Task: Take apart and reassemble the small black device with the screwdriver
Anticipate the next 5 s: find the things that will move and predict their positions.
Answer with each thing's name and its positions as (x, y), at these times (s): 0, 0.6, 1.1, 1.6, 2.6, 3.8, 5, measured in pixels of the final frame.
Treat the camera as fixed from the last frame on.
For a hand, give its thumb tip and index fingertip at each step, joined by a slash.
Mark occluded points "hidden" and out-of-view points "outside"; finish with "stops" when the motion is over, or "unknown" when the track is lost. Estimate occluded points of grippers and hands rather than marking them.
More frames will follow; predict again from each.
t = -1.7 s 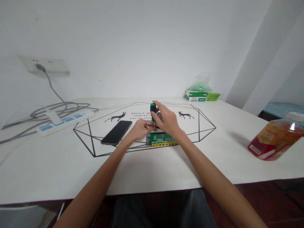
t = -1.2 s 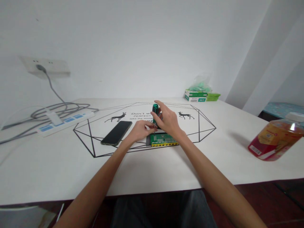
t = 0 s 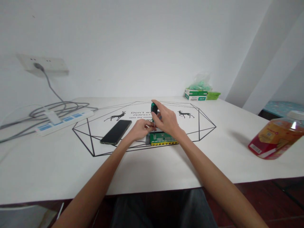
green and black screwdriver: (154, 112) (153, 113) (154, 113) (154, 113) (154, 115) (185, 126) (191, 120)
black device base with green circuit board and yellow ports: (162, 139) (162, 139) (162, 139) (162, 139) (162, 139) (165, 137) (183, 107)
left hand: (154, 128)/(157, 130) (154, 129)/(157, 131) (154, 129)/(157, 132) (155, 130)/(158, 132) (154, 130)/(158, 131) (166, 144)/(167, 133) (171, 115)/(163, 114)
right hand: (154, 114)/(152, 101) (153, 112)/(151, 102) (152, 113)/(151, 102) (151, 114)/(152, 102) (152, 116)/(152, 104) (182, 117)/(186, 115) (186, 104)/(187, 115)

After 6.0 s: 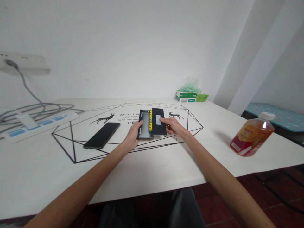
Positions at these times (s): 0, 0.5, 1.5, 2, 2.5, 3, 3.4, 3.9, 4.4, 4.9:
black device base with green circuit board and yellow ports: (158, 122) (155, 127) (155, 126) (154, 126) (153, 127) (151, 127) (150, 127) (152, 129) (144, 130) (143, 138)
black metal device cover: (144, 124) (145, 129) (145, 128) (145, 128) (145, 128) (150, 130) (149, 130) (152, 132) (144, 133) (143, 142)
left hand: (144, 122)/(145, 121) (150, 124)/(152, 123) (149, 124)/(152, 123) (150, 124)/(153, 123) (147, 121)/(151, 122) (147, 121)/(150, 122) (150, 121)/(151, 121) (154, 124)/(156, 126) (148, 137)/(146, 121) (143, 145)/(148, 133)
right hand: (160, 119)/(166, 125) (156, 123)/(164, 131) (157, 122)/(164, 129) (156, 122)/(164, 130) (154, 123)/(163, 131) (152, 125)/(163, 136) (152, 124)/(160, 135) (160, 117)/(164, 122) (163, 114)/(166, 120) (173, 118)/(176, 120)

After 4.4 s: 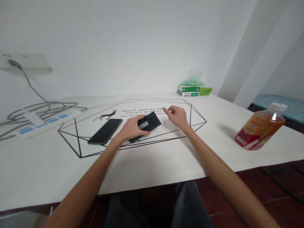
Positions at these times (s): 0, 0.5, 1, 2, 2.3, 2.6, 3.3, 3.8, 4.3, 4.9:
green and black screwdriver: (177, 117) (177, 117) (175, 112) (167, 111) (167, 111) (167, 110) (167, 109) (176, 105) (175, 104) (173, 105)
black device base with green circuit board and yellow ports: (145, 125) (145, 134) (143, 134) (144, 134) (144, 134) (144, 134) (144, 134) (143, 134) (142, 124) (143, 124)
black metal device cover: (146, 129) (145, 137) (143, 137) (144, 138) (144, 138) (144, 138) (144, 138) (143, 138) (144, 127) (144, 127)
left hand: (150, 132)/(147, 117) (145, 141)/(149, 128) (158, 142)/(156, 128) (153, 126)/(153, 127) (153, 126)/(153, 127) (152, 125)/(153, 127) (153, 125)/(154, 127) (158, 141)/(157, 125) (153, 127)/(153, 115) (154, 127)/(154, 116)
right hand: (165, 109)/(168, 115) (175, 113)/(178, 115) (175, 108)/(179, 108) (167, 106)/(173, 107) (167, 105)/(173, 106) (168, 104)/(173, 106) (166, 105)/(172, 106) (179, 100)/(183, 101) (177, 99)/(183, 100) (175, 100)/(180, 101)

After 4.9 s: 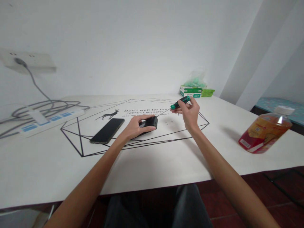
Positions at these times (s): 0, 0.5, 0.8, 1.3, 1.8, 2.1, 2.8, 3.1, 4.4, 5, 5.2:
green and black screwdriver: (177, 105) (176, 106) (177, 107) (173, 116) (174, 122) stops
black device base with green circuit board and yellow ports: (145, 124) (145, 125) (146, 125) (143, 132) (141, 133) stops
black metal device cover: (146, 127) (146, 128) (147, 128) (143, 135) (141, 136) stops
left hand: (156, 128)/(156, 117) (157, 128)/(156, 117) (158, 129)/(157, 118) (157, 135)/(155, 124) (157, 138)/(155, 127) (157, 138)/(155, 127) (159, 139)/(155, 128) (159, 138)/(155, 127) (159, 139)/(155, 127) (158, 137)/(156, 128) (157, 137)/(156, 129)
right hand: (178, 100)/(183, 102) (178, 101)/(183, 102) (177, 102)/(183, 102) (175, 110)/(178, 114) (174, 121)/(181, 124) (174, 119)/(180, 124) (173, 121)/(180, 125) (173, 120)/(179, 124) (173, 121)/(181, 126) (174, 122)/(183, 127) (174, 123)/(179, 125)

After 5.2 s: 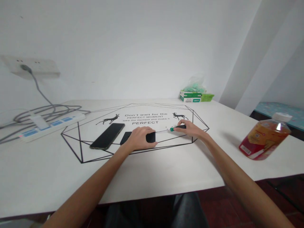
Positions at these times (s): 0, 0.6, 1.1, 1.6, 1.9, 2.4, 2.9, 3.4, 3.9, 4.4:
green and black screwdriver: (174, 129) (175, 128) (175, 127) (175, 127) (175, 126) (175, 127) (175, 129) (185, 122) stops
right hand: (174, 129)/(179, 130) (175, 130)/(181, 130) (175, 128)/(181, 128) (174, 127)/(180, 129) (175, 126)/(178, 126) (175, 126)/(178, 128) (175, 129)/(179, 129) (184, 120)/(187, 123) (189, 121)/(192, 122) (188, 119)/(191, 122)

